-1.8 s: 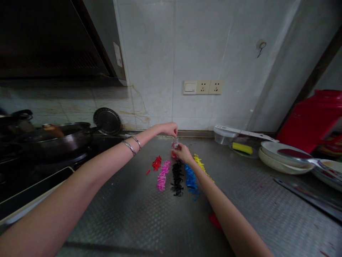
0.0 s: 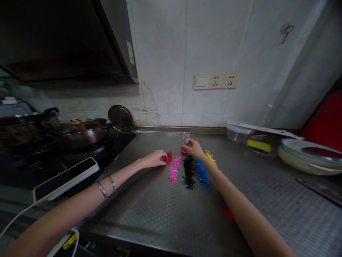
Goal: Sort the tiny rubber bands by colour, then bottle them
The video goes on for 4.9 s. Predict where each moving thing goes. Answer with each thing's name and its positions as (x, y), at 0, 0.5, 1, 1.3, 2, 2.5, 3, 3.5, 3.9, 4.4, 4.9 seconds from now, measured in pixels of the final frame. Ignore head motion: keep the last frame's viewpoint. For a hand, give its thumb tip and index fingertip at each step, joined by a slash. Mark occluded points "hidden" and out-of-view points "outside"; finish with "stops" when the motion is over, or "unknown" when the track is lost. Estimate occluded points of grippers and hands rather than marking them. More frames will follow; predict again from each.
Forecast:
bunch of red rubber bands: (167, 160) (167, 159) (167, 158) (168, 149) (186, 130) (187, 131) (187, 134) (186, 137) hidden hidden hidden
left hand: (168, 165)/(168, 162) (168, 162)/(168, 161) (167, 161)/(168, 161) (167, 150)/(169, 150) (183, 131)/(185, 132) (185, 134)/(185, 135) (186, 136)/(187, 136) (185, 136)/(185, 137) (186, 130)/(186, 131) (170, 158)/(167, 158) (170, 157)/(169, 158)

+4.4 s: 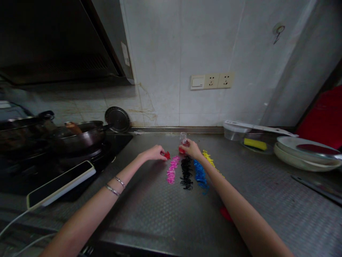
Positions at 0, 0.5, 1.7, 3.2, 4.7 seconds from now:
bunch of red rubber bands: (167, 155) (167, 154) (183, 130) hidden hidden
left hand: (167, 160)/(165, 159) (167, 158)/(166, 159) (182, 130)/(183, 131) (180, 153)/(175, 153) (183, 133)/(183, 133)

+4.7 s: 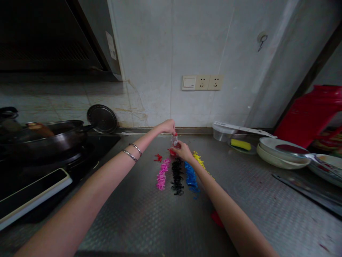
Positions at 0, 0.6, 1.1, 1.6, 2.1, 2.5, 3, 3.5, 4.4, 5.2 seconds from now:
bunch of red rubber bands: hidden hidden hidden (159, 157) (159, 157) (159, 157) (159, 157) (158, 148) (176, 138) hidden
left hand: (174, 135)/(174, 134) (168, 150)/(170, 149) (167, 146)/(167, 148) (171, 132)/(172, 133) (167, 135)/(168, 135) (158, 163)/(162, 153) (158, 159)/(159, 158) (157, 148)/(158, 149) (176, 135)/(176, 136) (158, 160)/(159, 156)

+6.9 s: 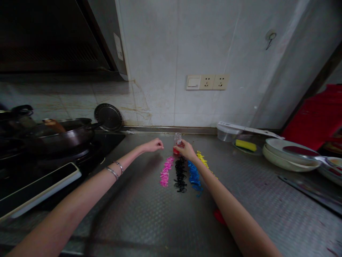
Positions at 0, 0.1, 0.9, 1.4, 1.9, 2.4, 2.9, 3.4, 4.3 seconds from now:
bunch of red rubber bands: (162, 148) (166, 140) hidden hidden hidden hidden hidden hidden hidden
bunch of pink rubber bands: (165, 183) (165, 183) (165, 183) (165, 183) (165, 183) (165, 183) (165, 183) (164, 178) (169, 162)
left hand: (164, 148)/(163, 150) (167, 140)/(166, 142) (182, 131)/(181, 134) (179, 141)/(179, 136) (179, 143)/(180, 140) stops
right hand: (175, 147)/(176, 145) (175, 147)/(176, 145) (176, 147)/(176, 145) (176, 147)/(175, 143) (176, 148)/(175, 143) (175, 162)/(173, 161) (163, 186)/(163, 178) (163, 181)/(165, 177) (167, 163)/(166, 164)

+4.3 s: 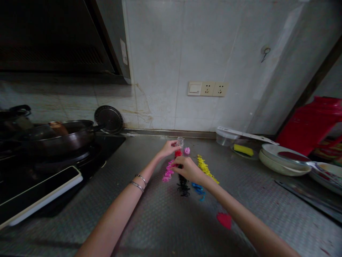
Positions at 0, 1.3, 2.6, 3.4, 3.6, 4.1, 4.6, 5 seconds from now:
bunch of pink rubber bands: (173, 166) (179, 140) hidden hidden hidden hidden hidden hidden
left hand: (181, 147)/(181, 145) (181, 147)/(182, 145) (173, 150)/(173, 150) (181, 163)/(181, 164) (180, 163)/(181, 164) (179, 162)/(179, 163) (180, 160)/(181, 161) (180, 159)/(181, 161)
right hand: (172, 168)/(170, 168) (181, 138)/(180, 139) (179, 153)/(180, 149) stops

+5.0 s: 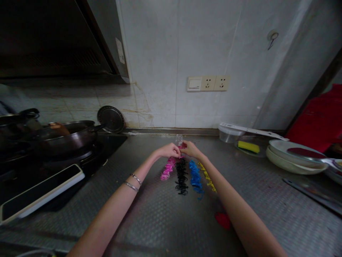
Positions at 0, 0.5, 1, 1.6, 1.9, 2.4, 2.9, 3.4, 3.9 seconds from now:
bunch of pink rubber bands: (165, 176) (165, 176) (166, 174) (166, 174) (166, 173) (165, 173) (164, 146) (177, 133) (181, 135)
left hand: (179, 157)/(180, 159) (164, 173)/(164, 173) (167, 181)/(168, 172) (169, 181)/(166, 176) (168, 177)/(167, 175) (165, 176)/(165, 176) (165, 148)/(164, 148) (178, 135)/(177, 135) (181, 137)/(180, 137)

